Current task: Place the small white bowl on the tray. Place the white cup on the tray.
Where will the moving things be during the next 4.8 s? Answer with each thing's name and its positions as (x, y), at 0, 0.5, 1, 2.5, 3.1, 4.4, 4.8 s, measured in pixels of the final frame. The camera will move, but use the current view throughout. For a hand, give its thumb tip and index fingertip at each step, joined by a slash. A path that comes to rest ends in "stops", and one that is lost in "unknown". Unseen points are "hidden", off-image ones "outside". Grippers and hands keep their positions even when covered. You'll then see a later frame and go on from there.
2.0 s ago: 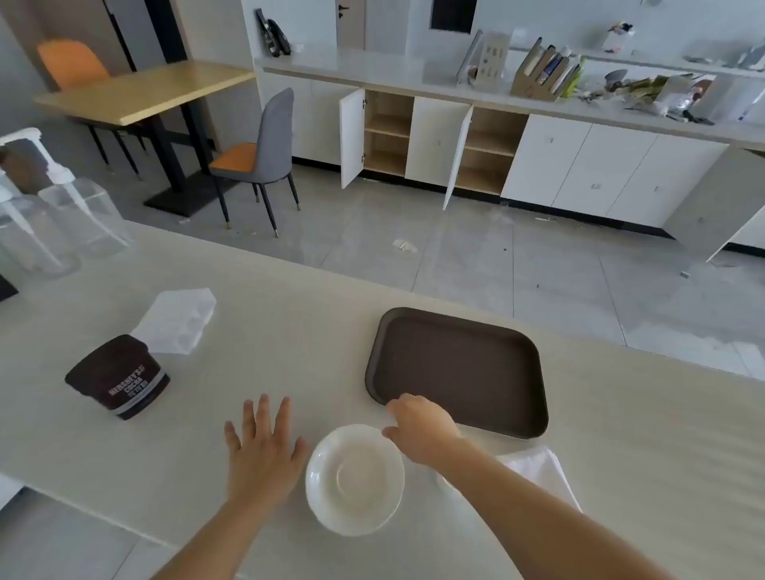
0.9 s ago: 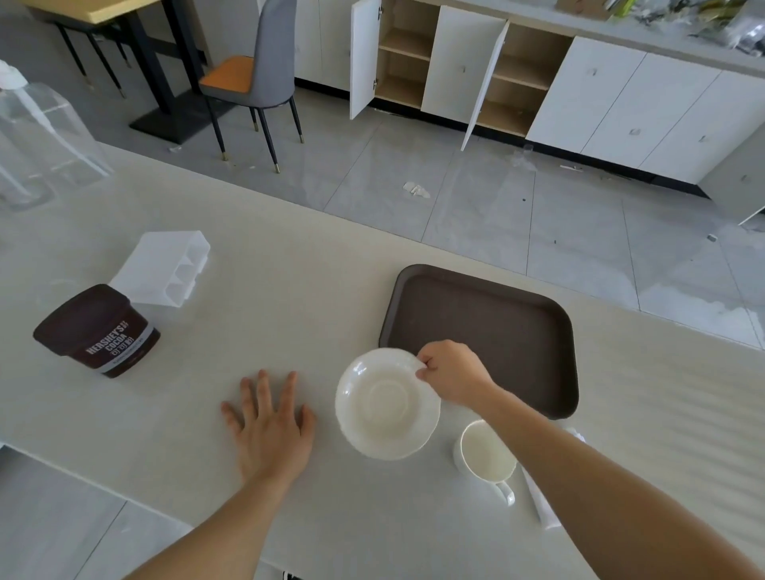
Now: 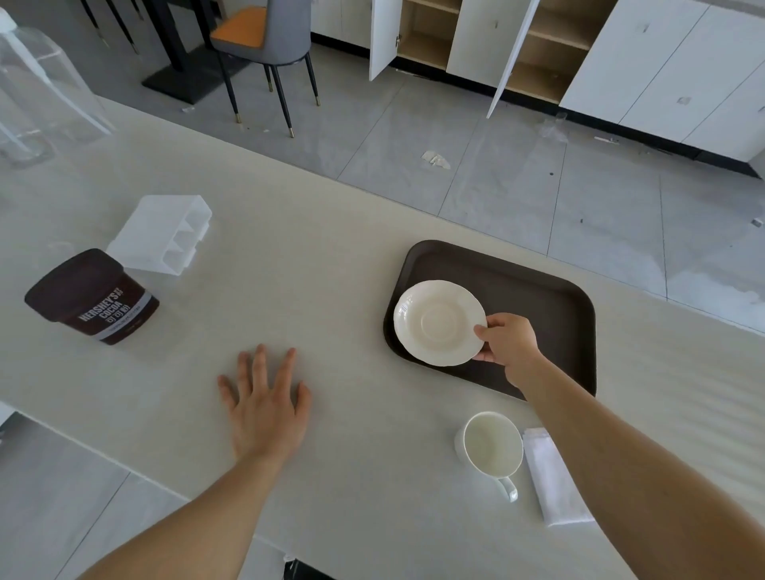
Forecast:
white cup with handle: (490, 446) (490, 446) (490, 446) (527, 333) (518, 329) stops
folded white napkin: (555, 480) (555, 480) (555, 480) (555, 480) (555, 480) (555, 480) (575, 479)
right hand: (476, 329)/(476, 325) (477, 330)/(479, 328) (521, 387)/(514, 386) (559, 342)/(553, 339) (547, 338)/(542, 333) (569, 453)/(609, 444) (553, 466)/(597, 466)

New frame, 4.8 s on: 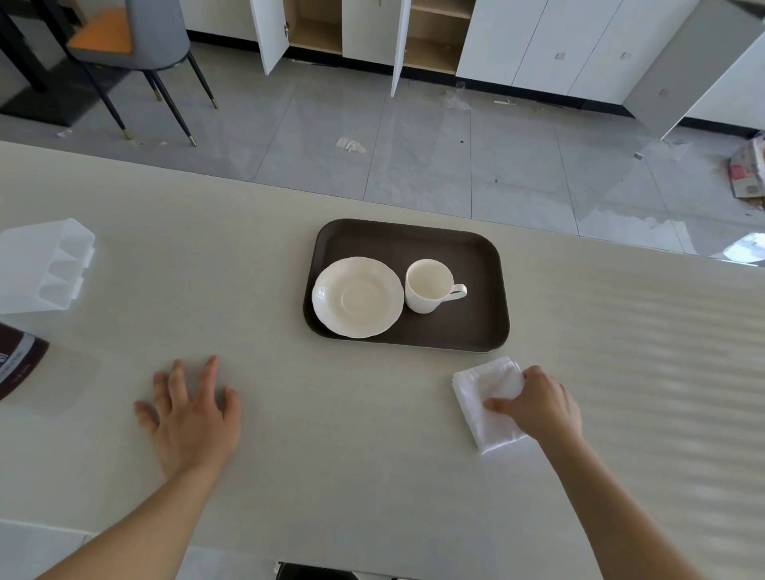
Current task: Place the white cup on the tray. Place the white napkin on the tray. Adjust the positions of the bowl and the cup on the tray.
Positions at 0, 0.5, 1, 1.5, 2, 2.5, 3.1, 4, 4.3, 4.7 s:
small white bowl: (357, 297) (357, 297) (357, 297) (357, 297) (357, 297) (357, 297) (357, 297) (361, 284) (359, 266) (358, 255)
folded white napkin: (494, 404) (493, 397) (516, 307) (488, 311) (486, 312) (478, 316) stops
left hand: (225, 395)/(209, 366) (226, 394)/(210, 366) (227, 393)/(211, 366) (227, 394)/(210, 367) (227, 394)/(210, 367) (262, 360)/(244, 333) (284, 335)/(264, 314) stops
right hand: (484, 400)/(521, 390) (494, 394)/(512, 395) (524, 309)/(532, 311) (493, 312)/(504, 310) (508, 322)/(518, 323) (516, 331)/(514, 320) (422, 226)/(418, 226) (381, 242)/(380, 250) (384, 227)/(380, 236) (387, 220)/(381, 228)

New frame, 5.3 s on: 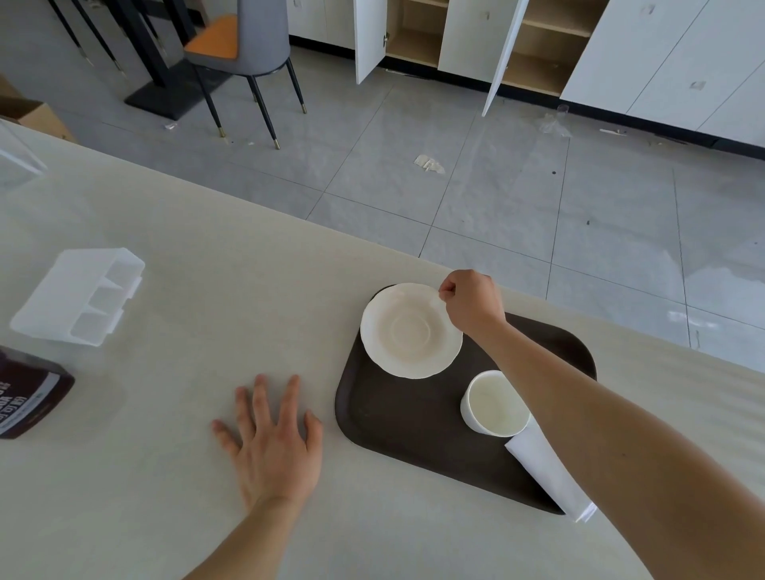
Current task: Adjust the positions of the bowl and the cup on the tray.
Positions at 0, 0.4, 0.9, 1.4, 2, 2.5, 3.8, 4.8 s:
white cup with handle: (495, 404) (495, 404) (495, 404) (495, 404) (495, 401) (504, 349) (493, 343) (494, 343)
right hand: (464, 298)/(444, 299) (466, 301)/(446, 303) (464, 299)/(447, 304) (516, 329)/(506, 333) (533, 417)/(526, 415) (527, 373)/(525, 385) (494, 367)/(494, 388) (485, 369)/(491, 386)

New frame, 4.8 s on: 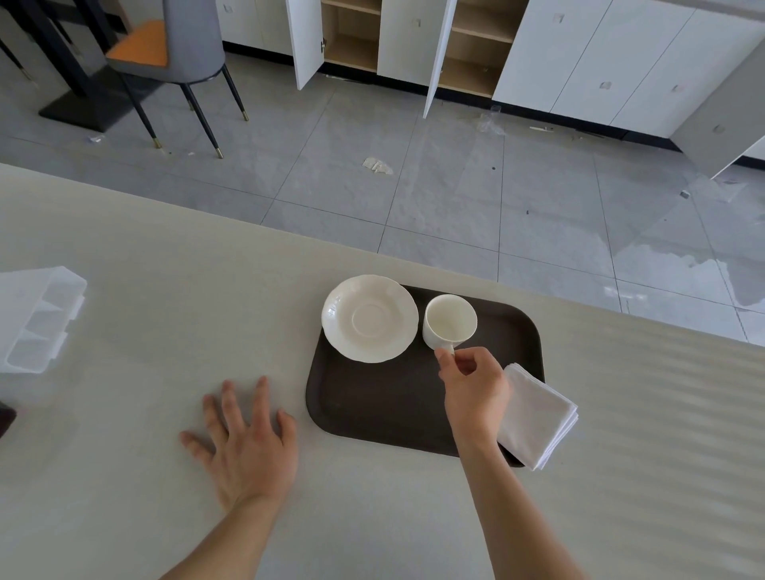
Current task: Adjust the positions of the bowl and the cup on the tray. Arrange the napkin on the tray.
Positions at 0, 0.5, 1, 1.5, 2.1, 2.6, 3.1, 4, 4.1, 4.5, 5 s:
folded white napkin: (533, 416) (533, 416) (533, 416) (544, 429) (565, 389) (548, 369) (554, 370) (554, 359) (556, 356) (561, 351) (554, 340)
left hand: (279, 417)/(261, 385) (279, 416)/(262, 386) (277, 417)/(260, 387) (280, 420)/(261, 386) (490, 432)/(494, 403) (489, 421)/(491, 397) (485, 423)/(491, 399) (457, 406)/(473, 399) (459, 406)/(475, 396) (480, 393)/(483, 395) (471, 397)/(482, 385)
right hand: (443, 346)/(450, 361) (450, 370)/(449, 366) (494, 375)/(493, 371) (549, 401)/(560, 388) (540, 375)/(544, 375) (527, 387)/(530, 392) (534, 401)/(541, 387) (532, 408)/(530, 394) (533, 404)/(531, 391) (526, 400)/(530, 388) (523, 393)/(527, 380)

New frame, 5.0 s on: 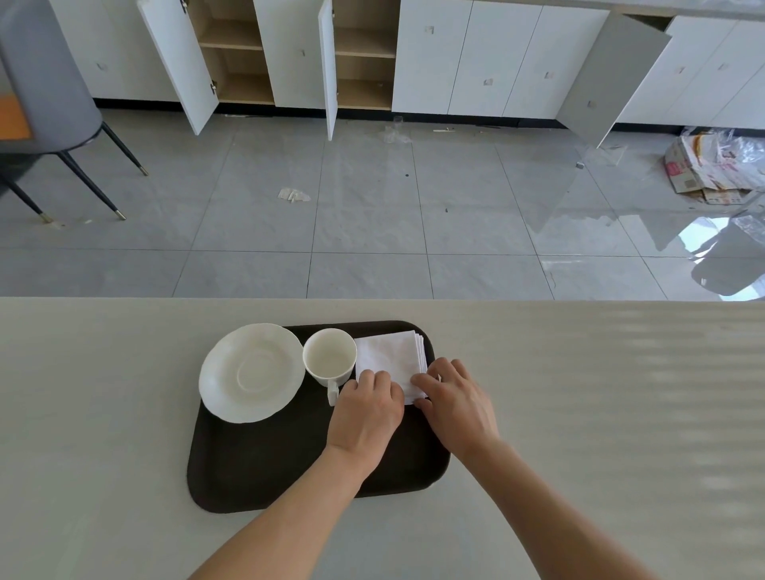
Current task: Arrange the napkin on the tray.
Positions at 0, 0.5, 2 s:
left hand: (370, 427)/(376, 413) (397, 424)/(391, 383) (401, 438)/(392, 383)
right hand: (423, 407)/(422, 394) (408, 377)/(415, 337) (410, 382)/(413, 349)

